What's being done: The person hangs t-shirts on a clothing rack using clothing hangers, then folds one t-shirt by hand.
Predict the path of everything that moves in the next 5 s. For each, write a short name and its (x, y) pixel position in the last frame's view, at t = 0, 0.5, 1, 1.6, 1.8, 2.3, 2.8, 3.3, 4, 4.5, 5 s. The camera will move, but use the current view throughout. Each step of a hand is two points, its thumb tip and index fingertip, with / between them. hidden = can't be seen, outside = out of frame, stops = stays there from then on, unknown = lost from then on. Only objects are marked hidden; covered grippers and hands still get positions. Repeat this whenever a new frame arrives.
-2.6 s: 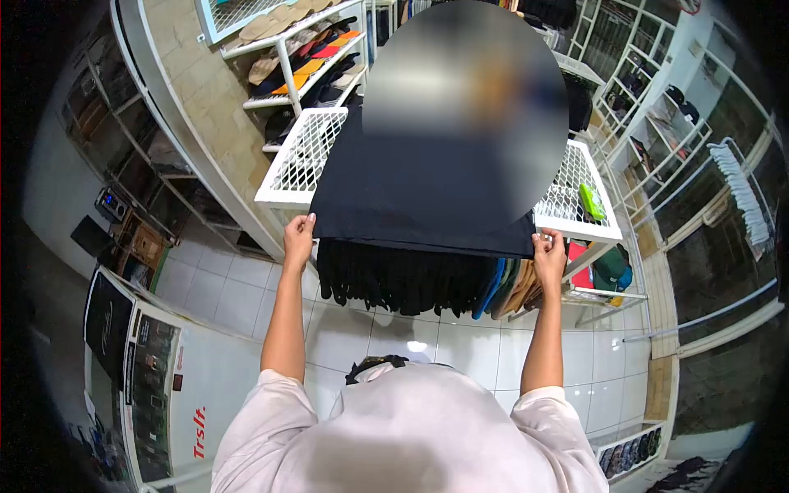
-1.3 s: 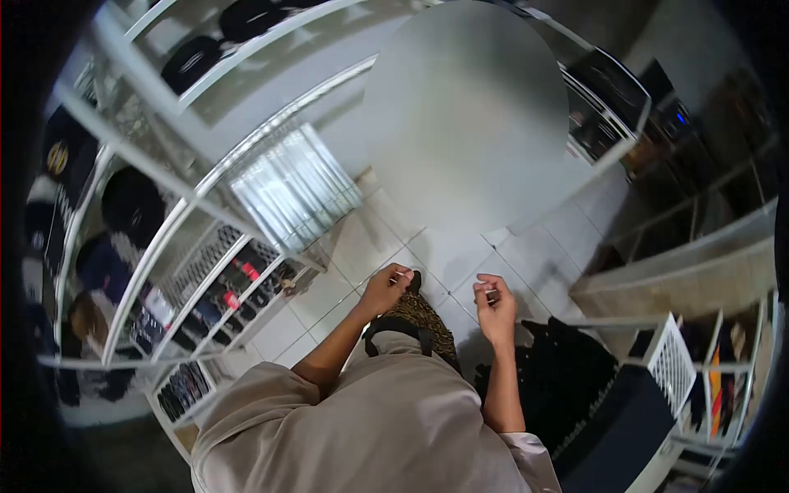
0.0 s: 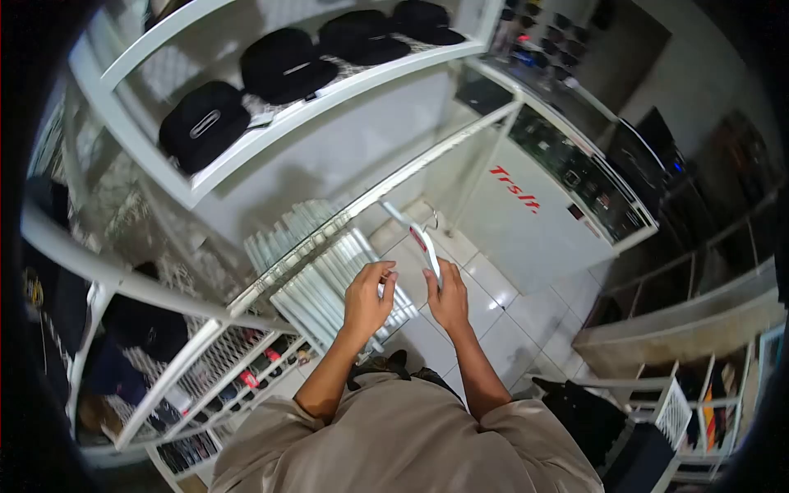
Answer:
black t-shirt with pink logo: (641, 458) (641, 458) (641, 458) outside (684, 483) (692, 476) (676, 491) outside outside (666, 491) outside
white hanger with red label: (419, 239) (563, 348) (604, 476) outside (604, 468) outside outside hidden hidden hidden hidden
left hand: (393, 277)/(391, 265) (532, 342)/(542, 327) (601, 446)/(607, 440) (633, 446)/(640, 447) (654, 447)/(657, 446) (651, 442)/(654, 444) (642, 449)/(646, 449) (637, 465)/(641, 467) (647, 466)/(651, 465) (633, 471)/(642, 464) (644, 468)/(647, 460)
right hand: (429, 272)/(435, 258) (555, 384)/(570, 370) (588, 489)/(607, 490) outside (587, 482)/(604, 483) outside outside outside outside outside outside

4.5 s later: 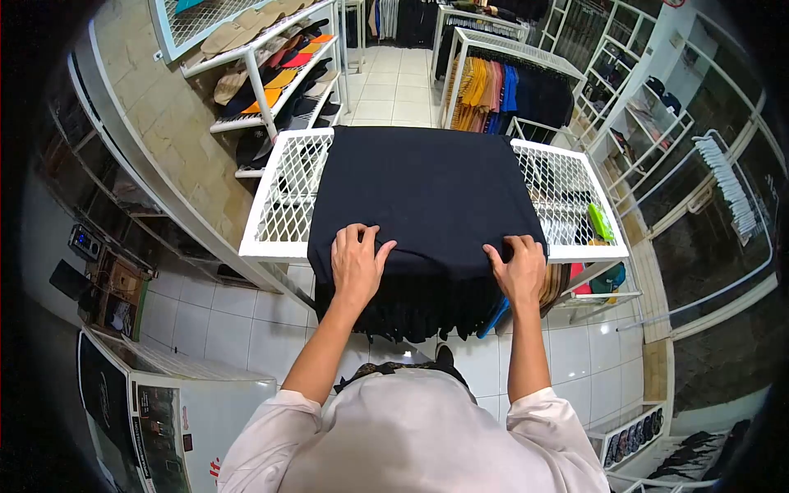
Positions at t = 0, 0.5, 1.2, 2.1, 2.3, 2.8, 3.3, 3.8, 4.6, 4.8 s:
black t-shirt with pink logo: (424, 195) (426, 192) (424, 192) (423, 214) (421, 219) (420, 210) (418, 201) (418, 203) (420, 221) (423, 217)
left hand: (392, 243)/(374, 229) (378, 210)/(364, 214) (374, 209)/(361, 191) (345, 298)/(343, 291) (364, 261)/(358, 251) (370, 235)/(370, 215) (369, 207)/(358, 197) (368, 222)/(362, 204) (360, 276)/(358, 271) (383, 219)/(376, 218)
right hand: (489, 248)/(508, 242) (468, 217)/(479, 216) (467, 214)/(490, 195) (522, 300)/(525, 292) (531, 268)/(539, 252) (524, 247)/(524, 237) (469, 210)/(477, 214) (470, 225)/(486, 206) (502, 269)/(509, 263) (496, 224)/(506, 232)

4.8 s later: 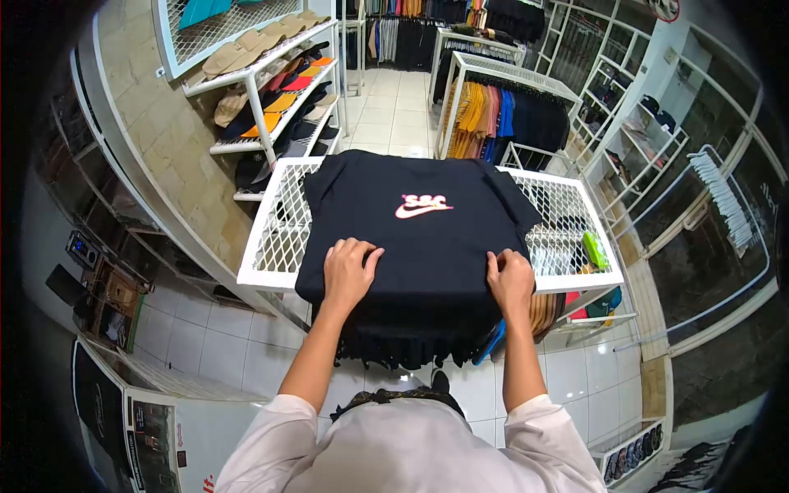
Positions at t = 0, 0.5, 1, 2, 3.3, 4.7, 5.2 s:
black t-shirt with pink logo: (419, 249) (418, 245) (417, 246) (411, 243) (373, 311) outside outside
white hanger with red label: hidden hidden hidden hidden (371, 165) outside outside
left hand: (380, 254)/(372, 252) (371, 236)/(362, 224) (375, 267)/(362, 240) (400, 252)/(387, 225) (329, 209)/(316, 177) outside outside
right hand: (491, 257)/(501, 265) (492, 239)/(500, 238) (472, 274)/(485, 255) (426, 165)/(434, 166) (404, 231)/(412, 210) outside outside/(299, 482)

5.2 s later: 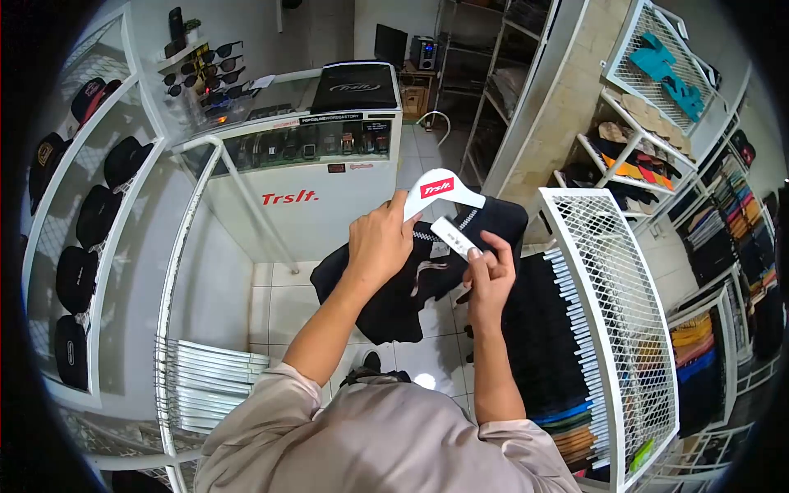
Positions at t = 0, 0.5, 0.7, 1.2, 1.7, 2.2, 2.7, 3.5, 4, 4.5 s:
black t-shirt with pink logo: (413, 277) (441, 290) (449, 300) (481, 330) (550, 372) (593, 419) (575, 390) (444, 313) (433, 276) (409, 244)
white hanger with red label: (436, 189) (499, 216) (515, 231) (537, 248) (612, 330) (635, 387) (612, 340) (429, 234) (420, 210) (399, 192)
green clothes brush: (641, 454) (641, 454) (641, 454) (641, 454) (641, 454) (643, 450) (625, 407) (550, 280) (537, 273) (520, 267)
left hand: (415, 216)/(403, 207) (458, 228)/(462, 207) (470, 242)/(482, 215) (501, 257)/(509, 235) (610, 351)/(608, 321) (636, 401)/(635, 380) (622, 353)/(614, 335) (450, 231)/(435, 234) (438, 210)/(422, 213) (415, 192)/(402, 194)
right hand: (468, 252)/(480, 236) (497, 263)/(498, 255) (499, 263)/(501, 249) (516, 314)/(532, 318) (609, 380)/(623, 377) (649, 447)/(655, 449) (625, 410)/(652, 409) (539, 281)/(571, 274) (528, 269)/(557, 266) (509, 260)/(536, 260)

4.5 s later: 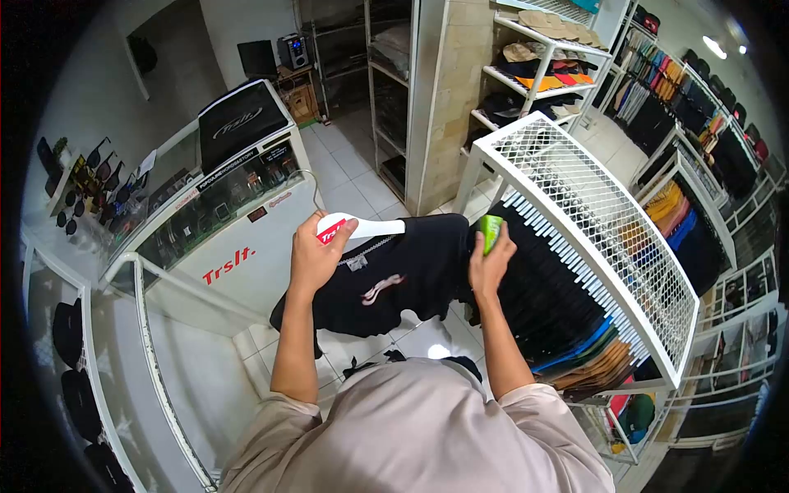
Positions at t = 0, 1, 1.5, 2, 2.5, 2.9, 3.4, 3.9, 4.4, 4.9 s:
black t-shirt with pink logo: (376, 279) (330, 253) (323, 245) (330, 250) (341, 254) (342, 253) (332, 277) (334, 301) (295, 290) (319, 282)
white hanger with red label: (337, 228) (327, 246) (334, 256) (335, 254) (332, 246) (326, 242) (312, 250) (296, 231) (283, 226) (291, 225)
green clothes brush: (491, 233) (448, 193) (448, 179) (446, 186) (443, 191) (447, 200) (402, 211) (349, 258) (337, 211) (356, 219)
left hand: (354, 221)/(341, 227) (317, 257)/(340, 226) (326, 263)/(346, 239) (324, 262)/(347, 238) (320, 256)/(343, 230) (314, 253)/(336, 226) (335, 260)/(317, 247) (321, 234)/(282, 223) (278, 223)/(277, 233) (283, 218)/(290, 231)
right hand: (479, 234)/(506, 221) (443, 197)/(456, 179) (442, 182)/(452, 167) (440, 191)/(450, 173) (438, 198)/(452, 174) (440, 209)/(459, 181) (397, 222)/(399, 200) (344, 287)/(340, 246) (332, 225)/(346, 188) (352, 233)/(371, 196)

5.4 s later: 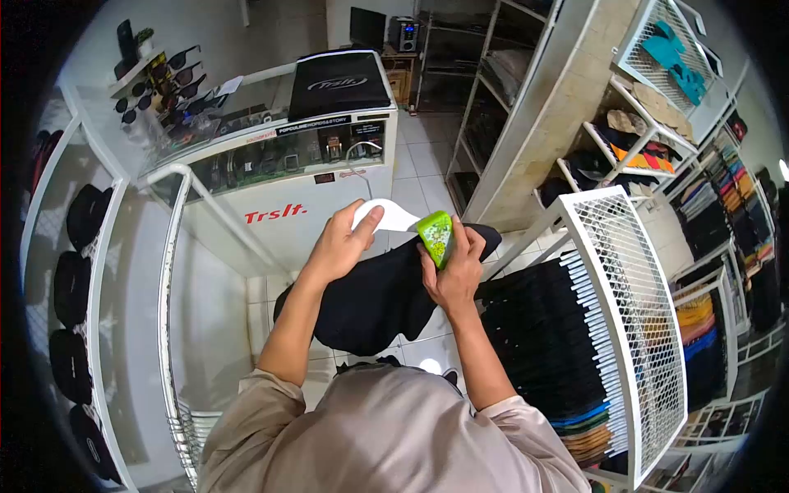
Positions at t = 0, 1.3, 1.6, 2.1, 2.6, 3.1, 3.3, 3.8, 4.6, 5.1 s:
black t-shirt with pink logo: (376, 291) (393, 273) (404, 269) (441, 256) (525, 306) (587, 407) (590, 420) (554, 401) (447, 286) (452, 269)
white hanger with red label: (381, 214) (404, 252) (414, 259) (443, 287) (529, 343) (611, 367) (616, 366) (573, 356) (501, 265) (516, 259)
green clothes brush: (435, 237) (509, 230) (542, 241) (569, 265) (614, 335) (631, 411) (652, 424) (654, 416) stops
left hand: (379, 209)/(376, 226) (397, 256)/(418, 239) (390, 266)/(429, 250) (433, 284)/(463, 281) (516, 337)/(550, 342) (614, 376)/(601, 368) (619, 374)/(606, 369) (577, 364)/(565, 352) (504, 275)/(502, 268) (518, 268)/(515, 258)
right hand: (423, 252)/(457, 219) (496, 238)/(529, 211) (532, 244)/(555, 231) (558, 265)/(574, 257) (607, 340)/(623, 325) (623, 417)/(649, 414) (646, 425)/(661, 428) (628, 399)/(648, 395) (460, 293)/(465, 294) (455, 272)/(465, 281)

